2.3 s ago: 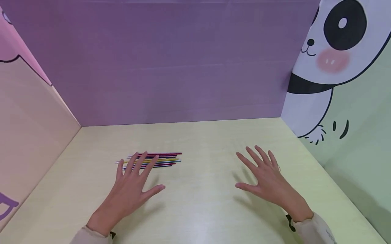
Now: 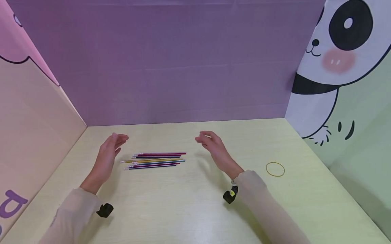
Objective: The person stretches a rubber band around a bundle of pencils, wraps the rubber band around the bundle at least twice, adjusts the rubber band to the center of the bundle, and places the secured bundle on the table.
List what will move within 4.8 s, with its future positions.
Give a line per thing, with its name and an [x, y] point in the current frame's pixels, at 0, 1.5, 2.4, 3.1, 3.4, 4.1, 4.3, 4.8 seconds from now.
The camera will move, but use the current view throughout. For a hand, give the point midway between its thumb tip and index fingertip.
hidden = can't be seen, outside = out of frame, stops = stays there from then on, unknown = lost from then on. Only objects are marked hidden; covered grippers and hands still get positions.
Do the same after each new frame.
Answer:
left hand: [119, 135] [118, 140] [127, 142] [127, 144] [129, 143] [128, 146] [129, 146] [131, 148]
right hand: [194, 135] [181, 137] [178, 139] stops

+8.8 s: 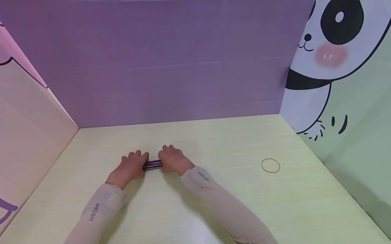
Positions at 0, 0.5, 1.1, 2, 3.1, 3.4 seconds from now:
bundle of colored pencils: [153, 165] [155, 165] [155, 167] [165, 163] [183, 163] [184, 164]
left hand: [141, 166] [143, 167] [144, 169] [155, 165] [177, 165] [178, 167]
right hand: [160, 162] [161, 164] [160, 164] [172, 162] [183, 150] [184, 150]

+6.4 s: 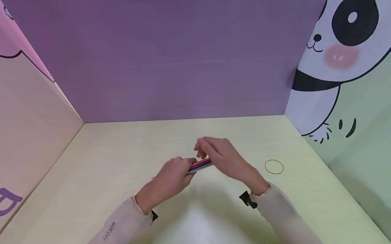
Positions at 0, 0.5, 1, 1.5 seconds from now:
bundle of colored pencils: [188, 169] [197, 180] [193, 178] [197, 181]
left hand: [192, 170] [211, 180] [210, 173] [211, 183]
right hand: [192, 148] [186, 143] [196, 162] [199, 163]

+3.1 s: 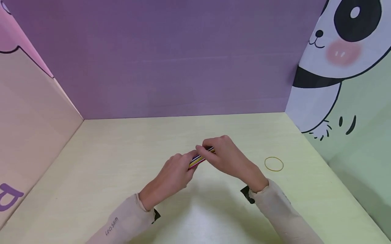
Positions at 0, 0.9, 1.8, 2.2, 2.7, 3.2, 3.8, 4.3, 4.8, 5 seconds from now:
bundle of colored pencils: [191, 164] [182, 163] [184, 165] [184, 165] [182, 165] [184, 167] [186, 168] stops
yellow rubber band: [274, 164] [274, 164] [273, 166] [273, 166] [251, 142] [249, 162] [246, 153] [237, 140] [238, 140] [233, 138]
left hand: [193, 164] [197, 154] [199, 156] [199, 156] [198, 157] [200, 159] [201, 163] [202, 164] stops
right hand: [199, 151] [252, 151] [265, 155] [266, 157] [252, 137] [245, 151] [241, 142] [235, 131] [237, 131] [232, 128]

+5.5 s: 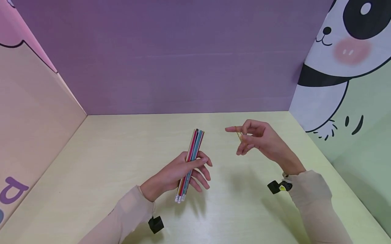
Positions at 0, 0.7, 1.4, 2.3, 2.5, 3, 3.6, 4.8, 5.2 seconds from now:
bundle of colored pencils: [190, 166] [200, 179] [205, 185] [202, 179] [199, 176] [193, 168] [192, 166] [195, 173] [189, 171]
yellow rubber band: [239, 134] [231, 147] [222, 165] [222, 158] [218, 157] [214, 155] [217, 150] [213, 166] [209, 166]
left hand: [204, 162] [215, 177] [220, 190] [215, 181] [213, 177] [207, 166] [206, 164] [199, 176] [186, 169]
right hand: [235, 138] [218, 147] [208, 165] [209, 165] [211, 162] [215, 165] [219, 148] [206, 166] [205, 168]

